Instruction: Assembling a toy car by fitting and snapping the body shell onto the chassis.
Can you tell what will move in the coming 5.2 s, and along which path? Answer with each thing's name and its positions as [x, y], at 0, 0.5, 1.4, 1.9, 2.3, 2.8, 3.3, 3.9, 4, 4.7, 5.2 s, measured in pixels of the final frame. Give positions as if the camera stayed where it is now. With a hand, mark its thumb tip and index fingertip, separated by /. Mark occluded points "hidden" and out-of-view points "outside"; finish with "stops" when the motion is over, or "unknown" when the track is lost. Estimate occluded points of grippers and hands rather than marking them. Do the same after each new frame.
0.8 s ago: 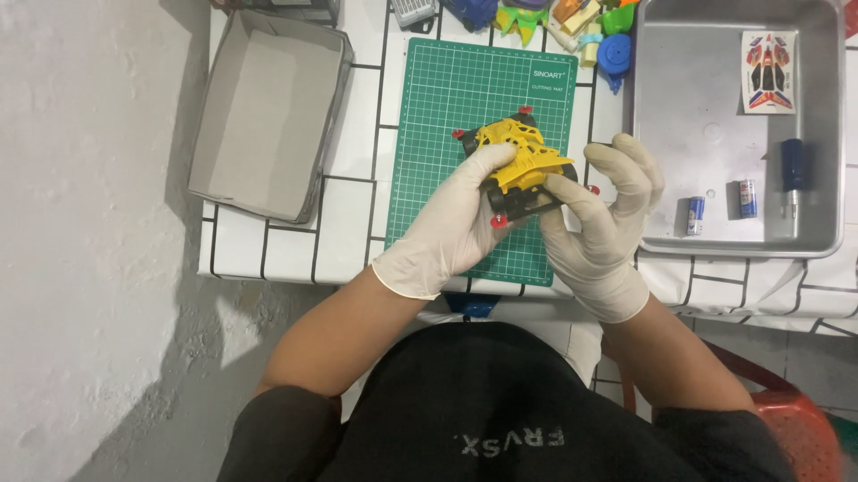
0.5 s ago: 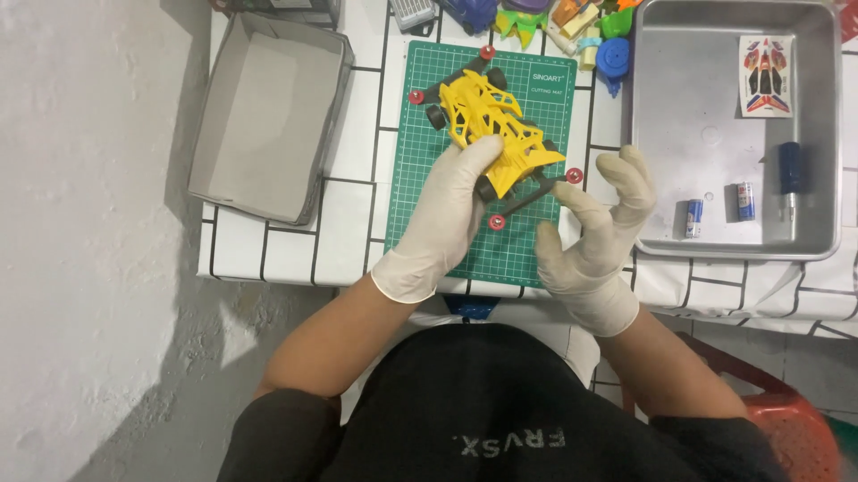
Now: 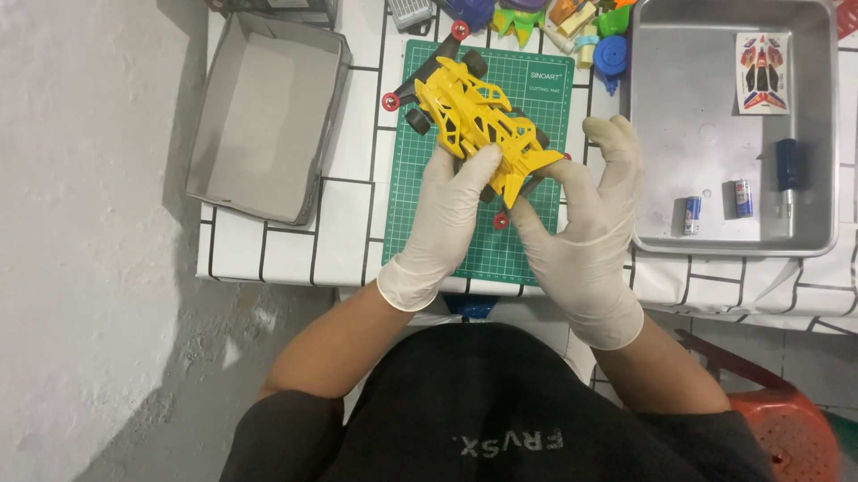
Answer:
yellow toy car with black chassis: [480, 123] [468, 131] [465, 130] [478, 139] [493, 148] [488, 143] [492, 145] [491, 154] [492, 154] [498, 176] [490, 172]
left hand: [494, 147]/[495, 123] [484, 143]/[481, 117] [480, 140]/[481, 115] [465, 121]/[485, 117] [476, 127]/[502, 127] [472, 123]/[494, 118] [508, 146]/[507, 135] [476, 125]/[517, 134] [475, 125]/[515, 131] [508, 182]/[487, 155] [492, 169]/[469, 151]
right hand: [520, 188]/[545, 167] [510, 186]/[531, 179] [505, 183]/[528, 180] [547, 204]/[562, 184] [566, 211]/[577, 195] [567, 212]/[576, 196] [515, 202]/[529, 167] [513, 196]/[516, 188] [514, 194]/[516, 188] [526, 195]/[547, 156] [533, 217]/[547, 184]

